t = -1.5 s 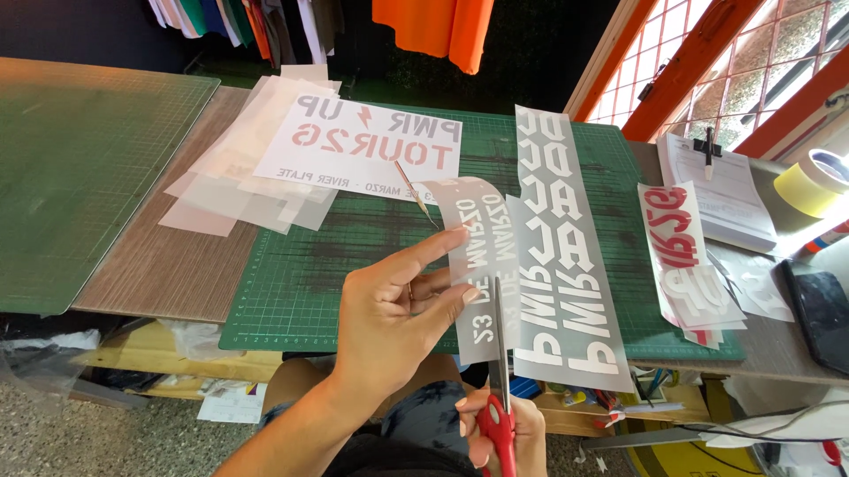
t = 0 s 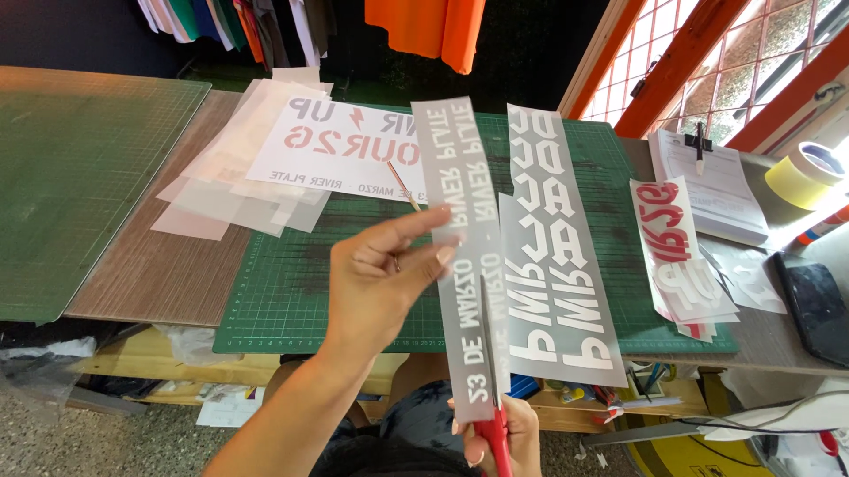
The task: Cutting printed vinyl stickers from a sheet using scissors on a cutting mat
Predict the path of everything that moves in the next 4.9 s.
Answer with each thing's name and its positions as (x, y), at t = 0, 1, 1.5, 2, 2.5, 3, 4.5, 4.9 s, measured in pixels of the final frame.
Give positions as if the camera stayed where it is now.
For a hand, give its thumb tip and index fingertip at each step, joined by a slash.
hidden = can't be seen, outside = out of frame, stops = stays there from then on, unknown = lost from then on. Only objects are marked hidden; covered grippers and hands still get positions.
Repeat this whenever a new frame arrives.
red-handled scissors: (496, 413) (504, 409) (495, 404) (492, 402) (490, 403) (501, 405) (493, 399) (480, 401)
narrow translucent vinyl strip with small white lettering: (464, 245) (487, 279) (484, 293) (477, 324) (474, 332) (486, 360) (478, 381) (465, 358)
left hand: (449, 258)/(442, 214) (471, 311)/(470, 272) (466, 288)/(415, 208) (465, 285)/(463, 298) (463, 294)/(464, 308) (480, 331)/(480, 344) (479, 318)/(452, 342) (472, 297)/(464, 308)
right hand: (469, 435)/(450, 410) (462, 421)/(470, 437) (464, 445)/(487, 447) (472, 449)/(490, 441) (467, 436)/(479, 405) (467, 416)/(466, 396) (462, 421)/(465, 407) (450, 434)/(460, 417)

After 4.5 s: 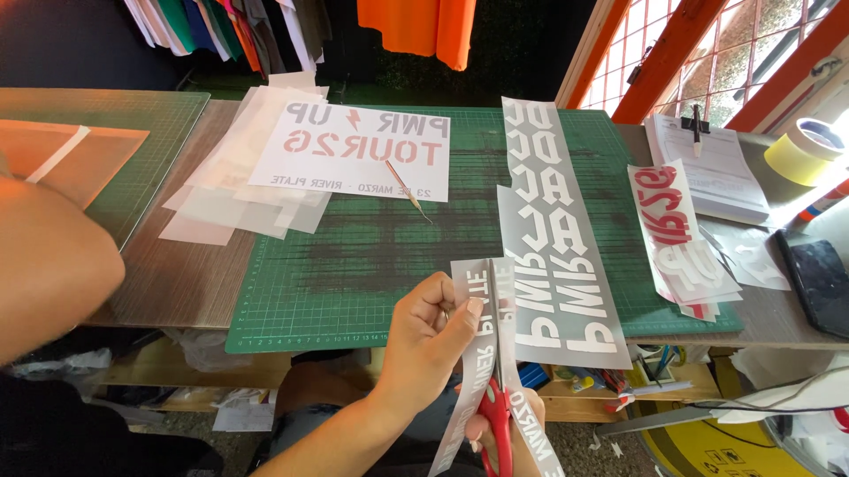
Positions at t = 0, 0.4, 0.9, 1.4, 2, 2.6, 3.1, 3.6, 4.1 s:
red-handled scissors: (497, 387) (484, 388) (611, 401) (546, 324) (531, 315) (533, 314) (568, 315) (699, 138) (621, 138)
narrow translucent vinyl strip with small white lettering: (478, 364) (465, 343) (441, 287) (476, 353) (484, 343) (483, 344) (512, 353) (646, 189) (606, 179)
left hand: (476, 303)/(451, 329) (469, 284)/(461, 295) (437, 261)/(430, 264) (485, 307)/(470, 319) (482, 300)/(494, 287) (482, 302)/(492, 289) (509, 305)/(515, 277) (542, 341)/(536, 296) (532, 345)/(520, 302)
right hand: (467, 409)/(471, 396) (456, 421)/(466, 405) (557, 394)/(558, 381) (506, 351)/(516, 338) (487, 342)/(500, 336) (491, 344)/(505, 333) (528, 354)/(532, 344) (659, 161)/(666, 161) (602, 150)/(618, 144)

